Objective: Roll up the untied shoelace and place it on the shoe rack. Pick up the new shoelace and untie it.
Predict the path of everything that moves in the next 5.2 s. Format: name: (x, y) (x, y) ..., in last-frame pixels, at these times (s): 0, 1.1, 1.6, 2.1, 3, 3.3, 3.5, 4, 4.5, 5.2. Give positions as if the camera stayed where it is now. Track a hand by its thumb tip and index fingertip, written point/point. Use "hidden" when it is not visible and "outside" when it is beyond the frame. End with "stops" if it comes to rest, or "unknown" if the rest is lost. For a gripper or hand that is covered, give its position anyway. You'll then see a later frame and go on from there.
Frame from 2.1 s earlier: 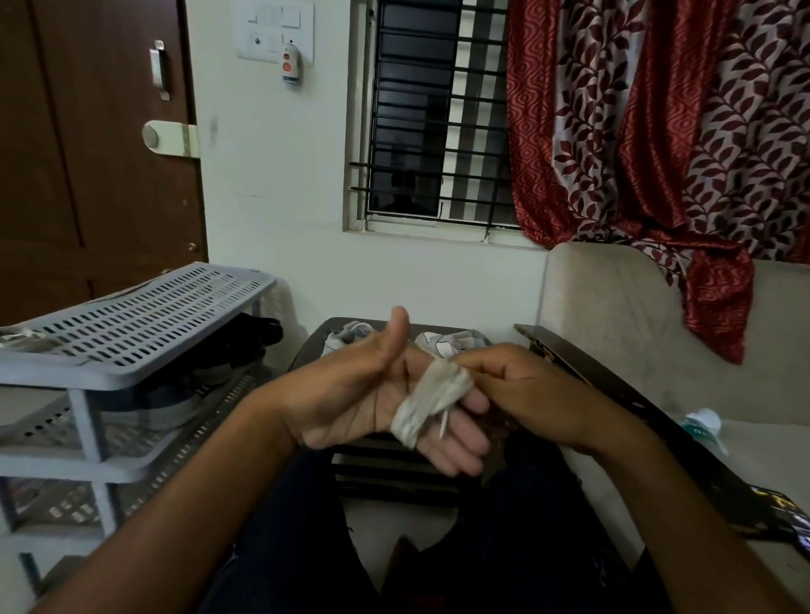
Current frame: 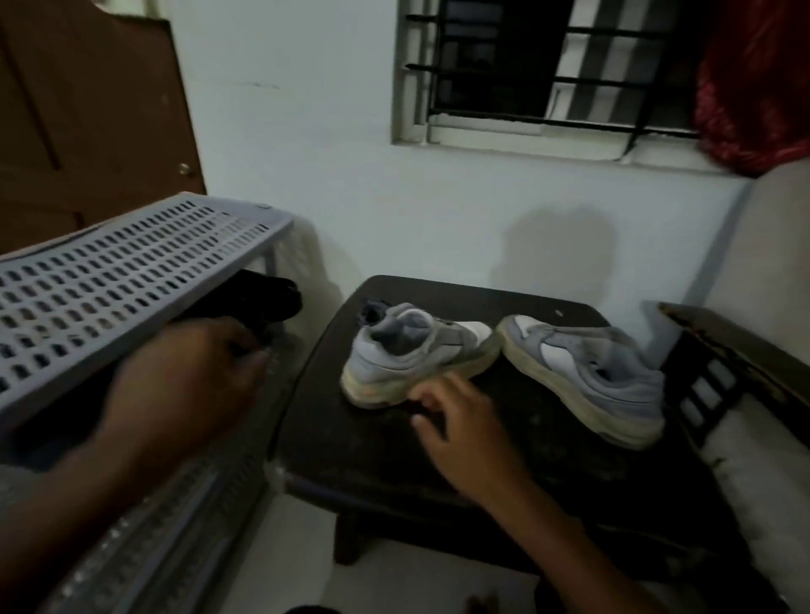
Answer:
dark grey shoelace: (372, 313) (372, 313) (368, 315) (368, 311) (674, 312) hidden hidden hidden hidden hidden
grey and white sneaker: (418, 357) (438, 343) (412, 339) (407, 340) (443, 456) stops
grey and white sneaker: (585, 376) (572, 396) stops
left hand: (295, 381)/(276, 373) (426, 351)/(413, 322) (395, 346)/(386, 329) (392, 341)/(384, 327) (561, 344)/(601, 320) unknown
right hand: (412, 417)/(409, 401) (529, 373)/(542, 353) (375, 326)/(374, 320) (375, 311)/(385, 309) (756, 319)/outside unknown

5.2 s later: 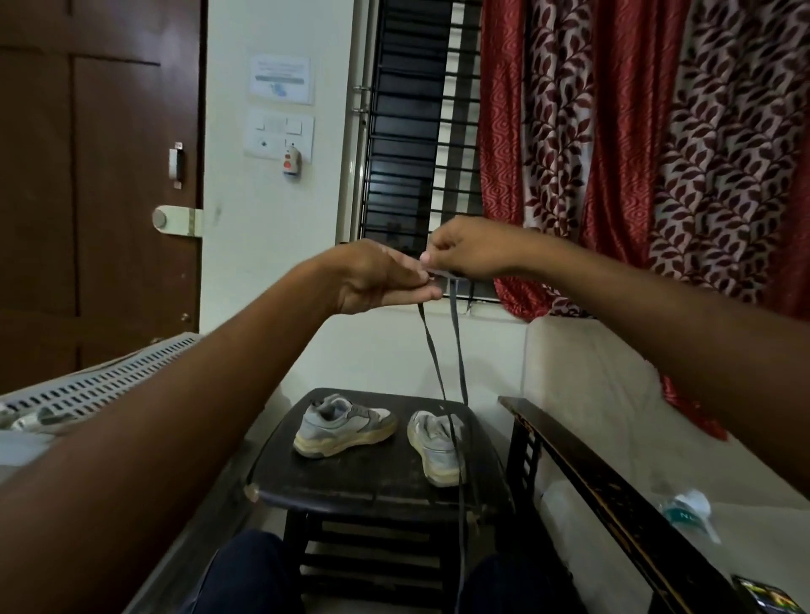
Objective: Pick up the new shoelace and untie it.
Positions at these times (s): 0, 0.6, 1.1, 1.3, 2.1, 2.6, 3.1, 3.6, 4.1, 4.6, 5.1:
dark grey shoelace: (458, 405) (448, 394) (449, 402) (437, 400) (406, 394) (399, 393) (401, 406) (380, 439) (370, 420) (372, 423) (368, 349)
left hand: (416, 283)/(432, 282) (423, 274)/(415, 297) (423, 285)/(430, 291) (415, 284)/(418, 293) (421, 274)/(429, 281) (425, 272)/(433, 288) (416, 269)/(421, 287) (404, 278)/(401, 303) (381, 313)/(392, 337) (372, 335)/(382, 357) (361, 351)/(366, 375)
right hand: (418, 256)/(435, 276) (417, 270)/(435, 296) (422, 279)/(439, 301) (417, 263)/(430, 289) (429, 265)/(417, 256) (422, 258)/(415, 254) (415, 258)/(419, 274) (401, 280)/(423, 295) (394, 259)/(403, 277) (369, 286)/(381, 297) (412, 283)/(432, 290)

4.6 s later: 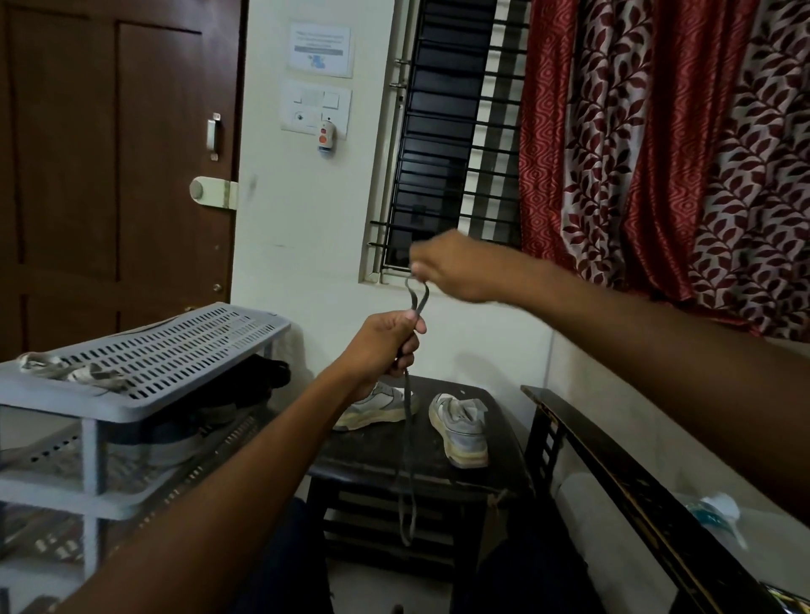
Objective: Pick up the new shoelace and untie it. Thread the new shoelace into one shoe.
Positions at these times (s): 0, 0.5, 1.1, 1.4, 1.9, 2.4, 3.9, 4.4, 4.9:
dark grey shoelace: (408, 399) (406, 326) (429, 317) (425, 336) (416, 342) (417, 340) (422, 459) (420, 479) (429, 473)
grey and white sneaker: (373, 408) (373, 408) (373, 408) (373, 408) (373, 408) (373, 408) (373, 408) (388, 399) (395, 419)
left hand: (411, 313)/(421, 335) (400, 328)/(405, 351) (365, 398)/(369, 421) (357, 446)/(361, 469) (345, 511)/(352, 520) (340, 515)/(341, 522) (383, 419)/(367, 398) (382, 387)/(368, 398) (375, 400)/(365, 416)
right hand: (413, 262)/(423, 275) (455, 263)/(474, 271) (494, 199)/(484, 207) (481, 212)/(478, 221) (466, 187)/(461, 193) (476, 171)/(467, 180) (429, 423)/(421, 411) (428, 446)/(425, 431) (436, 441)/(431, 428)

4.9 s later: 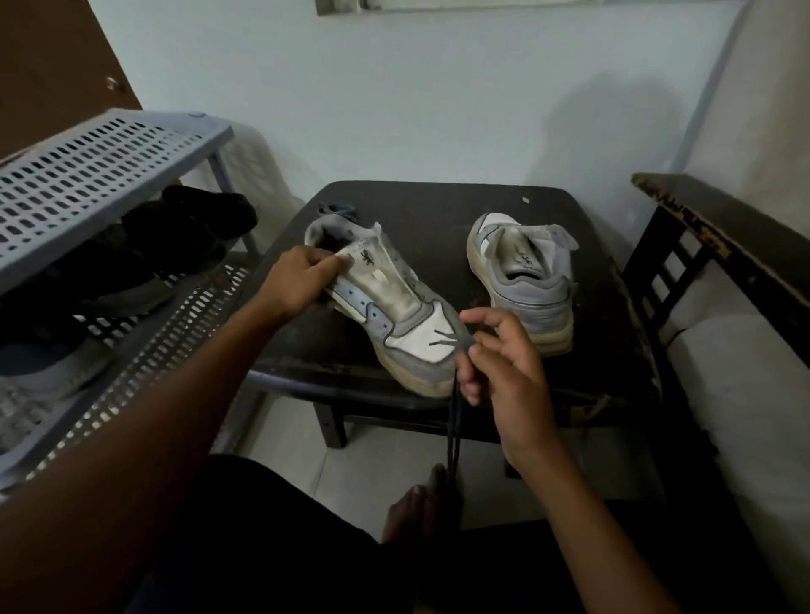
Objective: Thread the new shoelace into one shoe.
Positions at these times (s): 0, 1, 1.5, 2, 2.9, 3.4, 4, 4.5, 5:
dark grey shoelace: (454, 418) (440, 405) (443, 414) (440, 475) (369, 435) (360, 450) (335, 465) stops
grey and white sneaker: (386, 301) (342, 313) (342, 313) (342, 313) (383, 317) (377, 323) (351, 337) (370, 337) (361, 342)
left hand: (355, 258)/(343, 289) (429, 330)/(445, 345) (439, 354)/(442, 373) (363, 303)/(372, 319) (420, 345)/(409, 359) (406, 318)/(404, 323) (393, 313)/(390, 326) (391, 322)/(390, 332) (387, 319)/(384, 330)
right hand: (469, 349)/(459, 321) (435, 358)/(435, 351) (447, 348)/(438, 348) (468, 298)/(477, 284) (442, 325)/(443, 296) (444, 327)/(429, 301) (398, 297)/(399, 296) (420, 329)/(424, 320) (405, 316)/(416, 318)

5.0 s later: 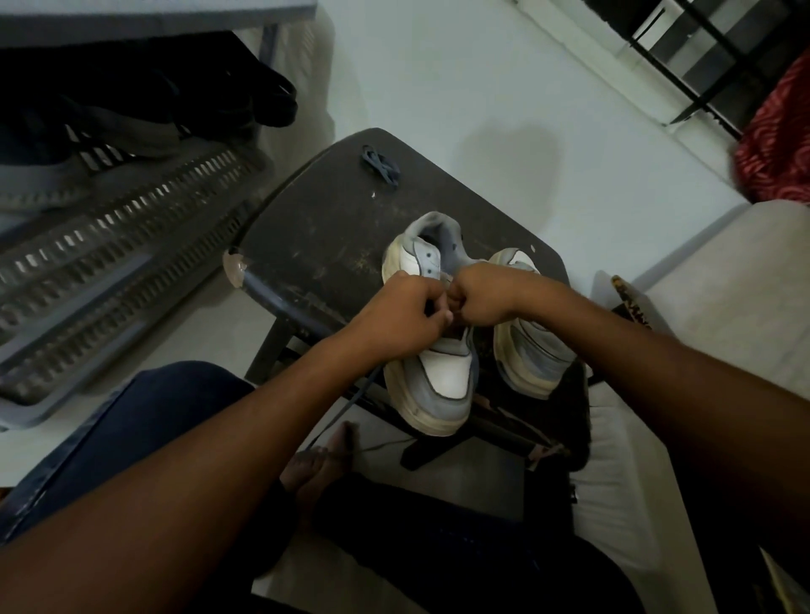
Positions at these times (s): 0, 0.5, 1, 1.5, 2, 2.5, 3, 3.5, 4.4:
dark grey shoelace: (332, 424) (462, 304) (522, 253) (309, 454) (324, 441) (318, 436) (328, 448) (310, 446) (354, 421)
left hand: (443, 311)/(435, 320) (439, 315)/(434, 323) (446, 312)/(440, 323) (397, 268)/(397, 287) (404, 326)/(403, 336) (415, 329)/(405, 336) (419, 313)/(404, 339) (460, 293)/(392, 312) (464, 256)/(454, 239)
right hand: (450, 314)/(460, 320) (469, 244)/(463, 256) (626, 66)/(610, 100) (457, 325)/(451, 313) (424, 325)/(420, 317) (418, 328)/(414, 322) (417, 330)/(412, 330) (424, 320)/(424, 311) (534, 241)/(531, 249)

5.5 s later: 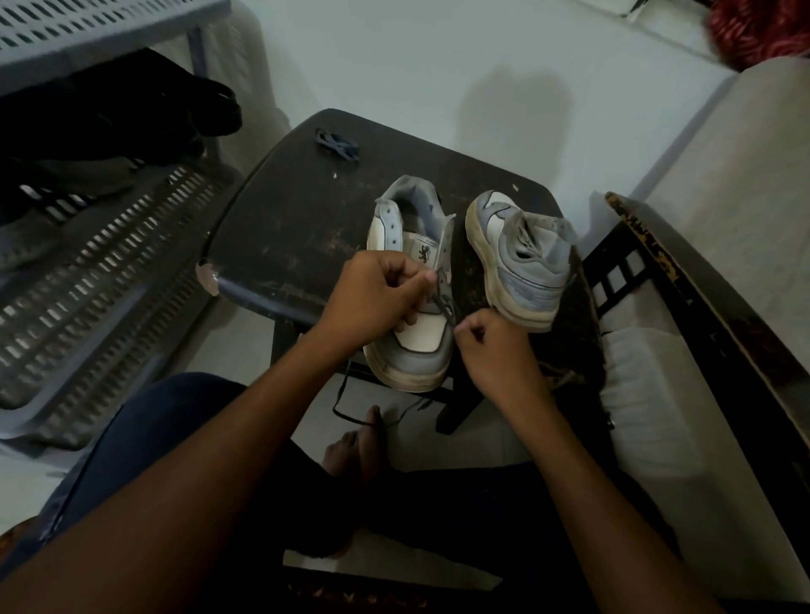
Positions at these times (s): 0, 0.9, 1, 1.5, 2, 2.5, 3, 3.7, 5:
dark grey shoelace: (344, 413) (380, 531) (385, 534) (443, 353) (438, 325) (433, 275) (454, 273) (547, 372) (411, 366)
left hand: (428, 273)/(426, 292) (465, 227)/(474, 250) (458, 230)/(466, 253) (436, 246)/(445, 273) (432, 232)/(450, 257) (432, 249)/(438, 250) (444, 325)/(409, 257) (402, 367)/(395, 358) (392, 414)/(415, 391)
right hand: (461, 324)/(457, 336) (580, 280)/(545, 222) (593, 281)/(551, 226) (584, 272)/(537, 267) (521, 232)/(508, 257) (423, 264)/(411, 270) (449, 189)/(434, 216) (651, 203)/(612, 248) (475, 348)/(475, 349)

